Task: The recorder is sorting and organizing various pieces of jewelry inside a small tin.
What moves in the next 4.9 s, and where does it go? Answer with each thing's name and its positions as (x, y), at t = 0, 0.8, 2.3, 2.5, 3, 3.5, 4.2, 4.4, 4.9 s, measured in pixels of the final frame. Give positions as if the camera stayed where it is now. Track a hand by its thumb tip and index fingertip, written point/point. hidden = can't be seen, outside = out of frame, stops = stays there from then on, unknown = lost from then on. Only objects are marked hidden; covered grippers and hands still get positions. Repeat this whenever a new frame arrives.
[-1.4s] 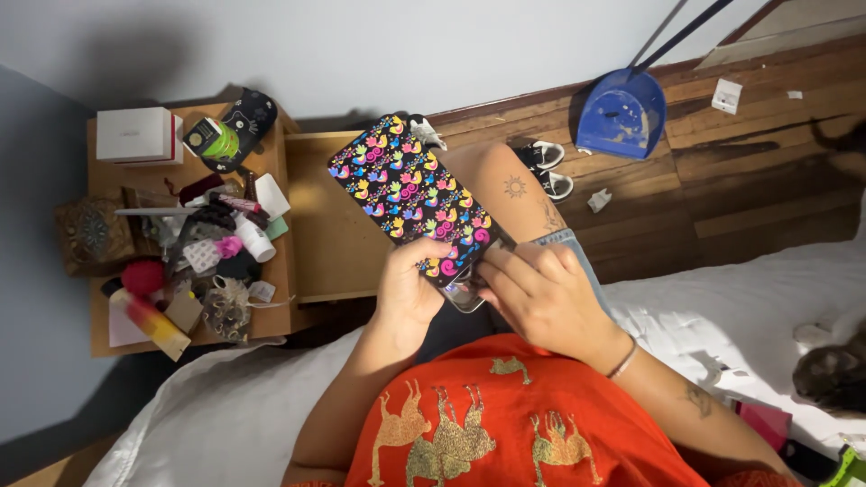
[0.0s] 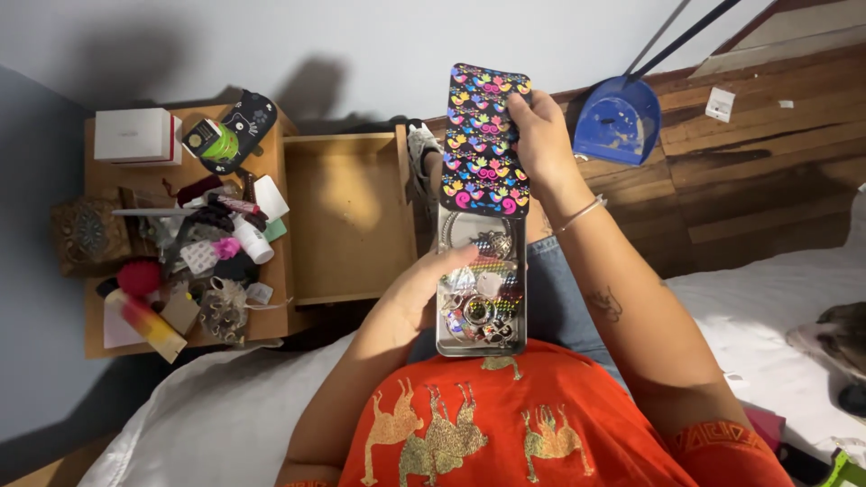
jewelry tin with colorful patterned lid: (483, 212) (490, 217) (478, 234) (484, 238) (447, 224) (446, 271) hidden hidden (80, 337)
left hand: (472, 250)/(497, 252) (466, 230)/(502, 240) (447, 220)/(495, 210) (446, 221)/(487, 217) (436, 240)/(446, 204) (412, 212)/(434, 199) (434, 232)/(433, 199) (436, 247)/(432, 208) (357, 260)/(356, 242)
right hand: (512, 93)/(499, 99) (529, 122)/(523, 127) (474, 211)/(519, 173) (470, 209)/(512, 170) (525, 307)/(531, 205) (490, 335)/(494, 297) (481, 327)/(483, 253) (478, 313)/(485, 245) (397, 302)/(391, 236)

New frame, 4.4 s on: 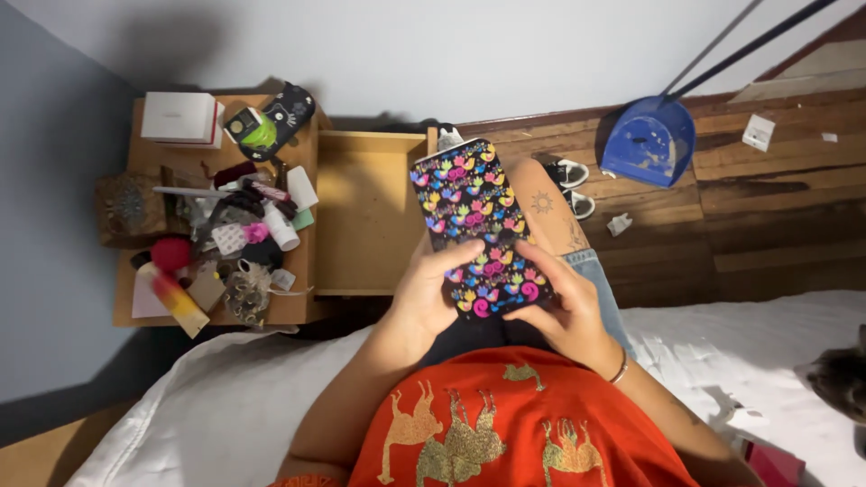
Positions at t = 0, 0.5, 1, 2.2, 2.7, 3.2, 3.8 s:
jewelry tin with colorful patterned lid: (480, 230) (205, 272) (142, 272) (185, 192) (151, 224) (154, 240) (57, 213)
left hand: (473, 244)/(472, 206) (388, 250)/(388, 232) (317, 253)/(326, 247) (170, 239)/(154, 220) (244, 257)/(241, 261) (253, 254)/(256, 252) (352, 273)/(321, 244)
right hand: (504, 314)/(519, 248) (423, 295)/(425, 229) (365, 249)/(370, 248) (317, 199)/(314, 194) (248, 228)/(239, 220) (233, 197)/(211, 172) (318, 131)/(308, 106)

